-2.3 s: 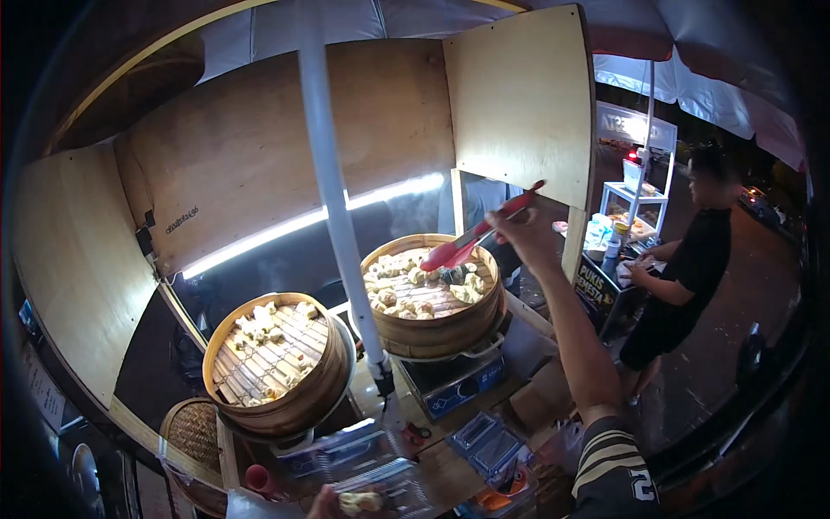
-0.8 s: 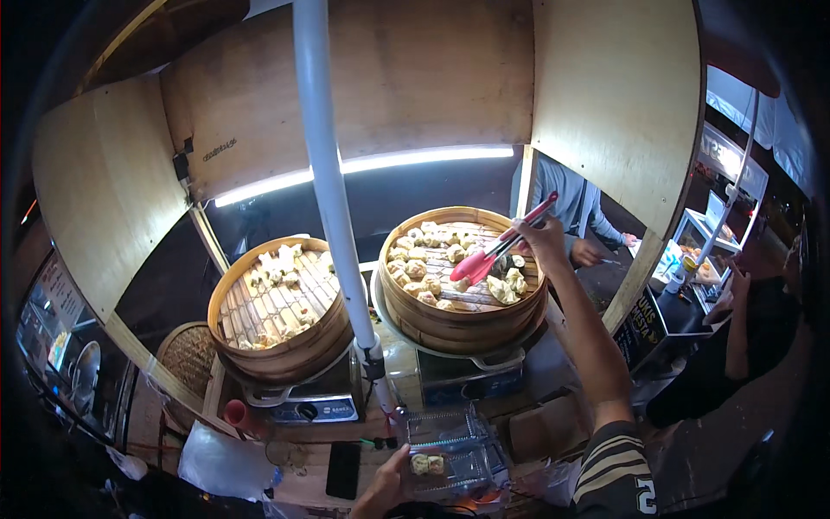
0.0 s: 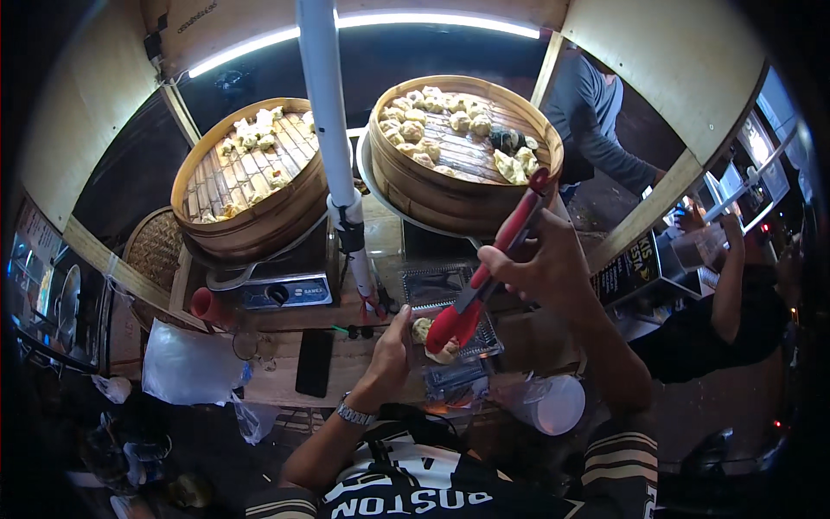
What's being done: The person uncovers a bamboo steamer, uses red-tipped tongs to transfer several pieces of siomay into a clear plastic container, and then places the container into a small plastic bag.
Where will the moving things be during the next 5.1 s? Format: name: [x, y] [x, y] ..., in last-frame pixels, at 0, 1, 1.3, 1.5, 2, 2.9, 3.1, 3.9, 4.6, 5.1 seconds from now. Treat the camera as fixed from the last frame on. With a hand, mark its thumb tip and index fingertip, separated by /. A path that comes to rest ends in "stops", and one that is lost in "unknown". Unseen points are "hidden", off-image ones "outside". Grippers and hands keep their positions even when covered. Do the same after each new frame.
red-tipped tongs: [490, 266] [493, 71] [474, 60] [464, 58] [458, 68] [531, 139] [525, 246] [545, 318] [540, 272] [533, 277]
clear plastic clamshell container: [447, 314] [436, 336] [419, 355] [403, 353] [401, 347] [441, 342] [437, 330] [419, 335] [373, 382] [388, 378]
siomay dumpling with orange topping: [444, 350] [425, 368] [407, 383] [394, 385] [394, 381] [426, 373] [426, 370] [411, 374] [368, 411] hidden
siomay dumpling: hidden hidden hidden [438, 103] [438, 103] [454, 203] [450, 325] [441, 363] [390, 406] hidden
left hand: [407, 307]/[443, 313] [395, 332]/[427, 334] [376, 352]/[405, 353] [365, 354]/[394, 354] [362, 350]/[394, 354] [396, 333]/[430, 341] [392, 327]/[429, 334] [374, 335]/[410, 336] [341, 377]/[368, 382] [364, 362]/[385, 368]
right hand: [487, 255]/[506, 244] [504, 52]/[518, 55] [481, 43]/[497, 45] [465, 43]/[477, 42] [459, 56]/[467, 41] [558, 103]/[559, 112] [542, 206]/[553, 202] [536, 311]/[557, 290] [531, 237]/[557, 242] [427, 378]/[428, 377]

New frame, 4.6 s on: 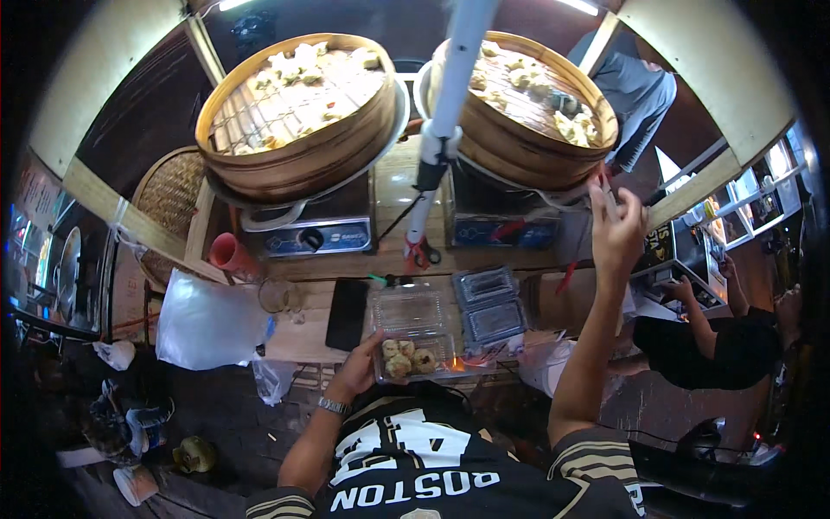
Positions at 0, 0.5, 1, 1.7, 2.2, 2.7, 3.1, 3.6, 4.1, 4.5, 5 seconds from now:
clear plastic clamshell container: [412, 335] [424, 331] hidden hidden [405, 311] stops
left hand: [378, 329]/[405, 335] [399, 314]/[419, 321] [320, 378]/[333, 379] [280, 390]/[299, 387] [296, 388]/[315, 385] [372, 332]/[375, 325] [368, 316]/[370, 311] [354, 303]/[354, 299] [353, 305]/[354, 302] [366, 294]/[365, 291] [354, 289]/[354, 282]
right hand: [593, 196]/[612, 203] [460, 332]/[460, 331] [326, 292]/[324, 280] [242, 260]/[246, 251] [247, 244]/[252, 239] [419, 316]/[428, 317] [391, 315]/[402, 307] [547, 341]/[543, 337] [529, 337]/[532, 334] [556, 366]/[552, 365] [528, 340]/[535, 336]

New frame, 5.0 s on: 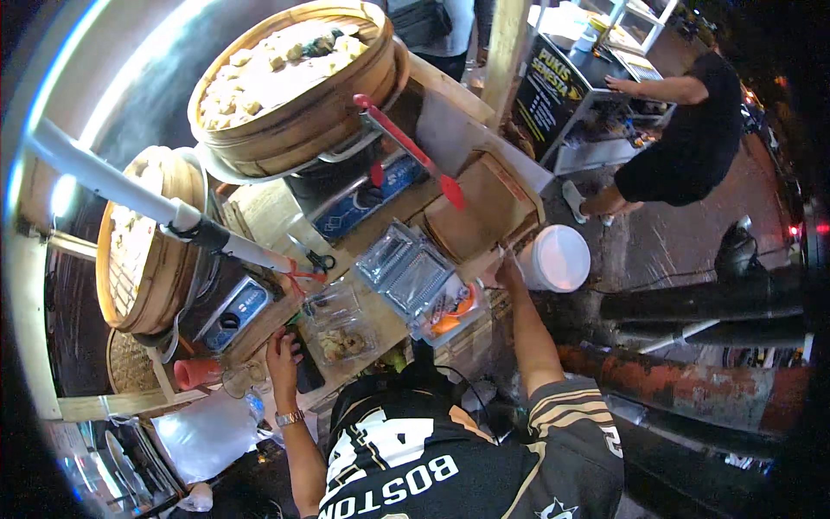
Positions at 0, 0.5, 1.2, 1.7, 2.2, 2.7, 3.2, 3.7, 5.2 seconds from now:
bundle of orange sauce packets: hidden hidden hidden hidden [530, 274] [455, 216] [457, 226] stops
left hand: [286, 335]/[287, 328] [286, 352]/[286, 345] [287, 347]/[291, 341] [285, 361]/[289, 354] [291, 344]/[296, 337] [286, 341]/[292, 333] [306, 343]/[307, 337] [309, 345]/[312, 339] [315, 362]/[326, 368]
right hand: [493, 261]/[498, 252] [491, 261]/[497, 254] [489, 257]/[494, 251] [497, 274]/[506, 270] [526, 289]/[534, 281] [458, 238]/[472, 210] [392, 297]/[393, 291] [477, 216]/[482, 212] [455, 306]/[456, 306]

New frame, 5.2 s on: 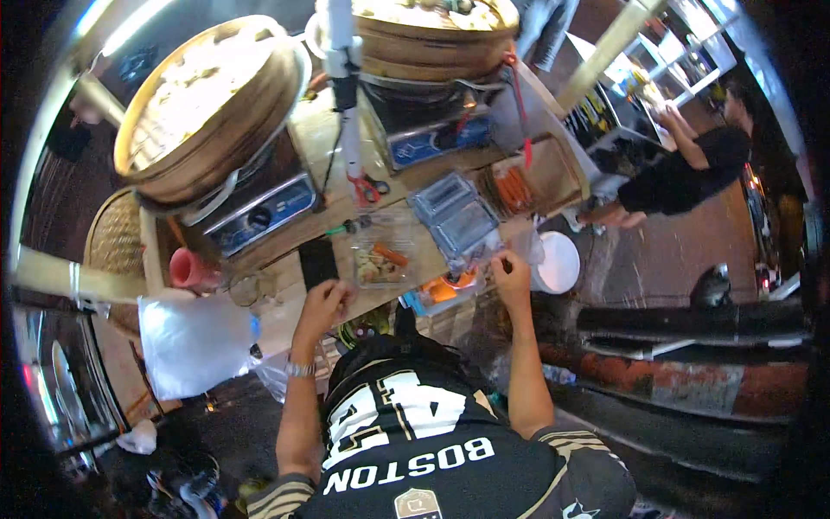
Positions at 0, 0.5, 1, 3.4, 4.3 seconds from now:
left hand: [343, 283]/[350, 294] [366, 346]/[363, 364] [371, 325]/[371, 346] [373, 284]/[373, 286] [378, 280]/[380, 284]
right hand: [492, 258]/[490, 261] [462, 278]/[462, 281] [455, 274]/[455, 275] [385, 268]/[385, 252] [455, 233]/[453, 208]

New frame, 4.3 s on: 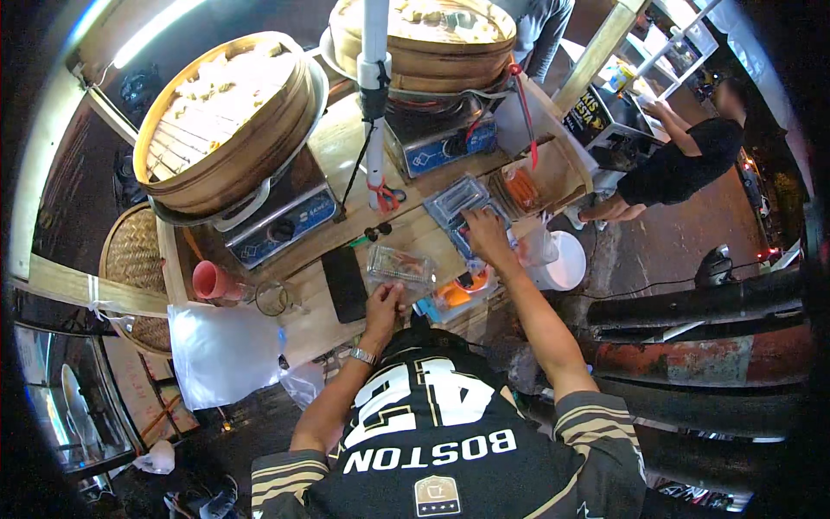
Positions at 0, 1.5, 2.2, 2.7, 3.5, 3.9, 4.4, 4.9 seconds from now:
small metal stapler: [463, 228] [445, 322] [439, 321] [432, 319] [424, 317] [430, 318] [424, 320] [430, 300]
left hand: [400, 285]/[401, 289] [415, 306]/[416, 312] [418, 308]/[418, 314] [416, 307]/[417, 313] [398, 305]/[404, 316] [408, 310]/[408, 316] [407, 310]/[408, 318] [398, 306]/[400, 311]
right hand: [469, 235]/[465, 211] [437, 302]/[435, 304] [431, 304]/[427, 311] [421, 305]/[424, 312] [416, 299]/[423, 308] [426, 304]/[432, 310] [412, 304]/[410, 316] [413, 300]/[421, 294]

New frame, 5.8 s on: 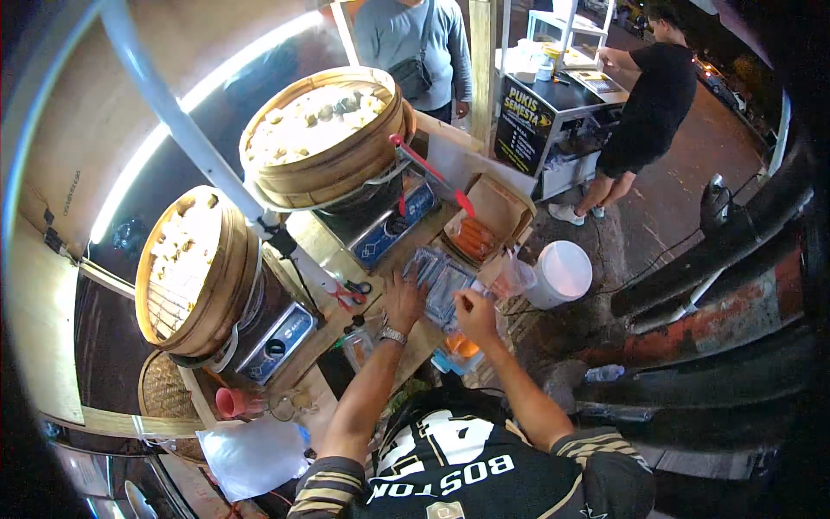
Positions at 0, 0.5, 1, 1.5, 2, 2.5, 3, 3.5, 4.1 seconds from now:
clear plastic clamshell container: [441, 288] [440, 292] [460, 298] [472, 293] [465, 297] [460, 314] [439, 326] [502, 321] [528, 290]
left hand: [422, 281]/[411, 263] [415, 292]/[419, 284] [419, 291]/[413, 268] [421, 290]/[420, 282] [423, 284]/[421, 263] [421, 279]/[419, 282] [418, 285]/[408, 289] [436, 277]/[421, 259] [444, 312]/[420, 270]
right hand: [458, 298]/[456, 297] [487, 260]/[485, 247] [486, 272]/[481, 276] [495, 276]/[490, 278] [487, 275]/[484, 277] [463, 272]/[449, 283] [433, 282]/[436, 296] [490, 280]/[490, 293] [488, 261]/[488, 277]

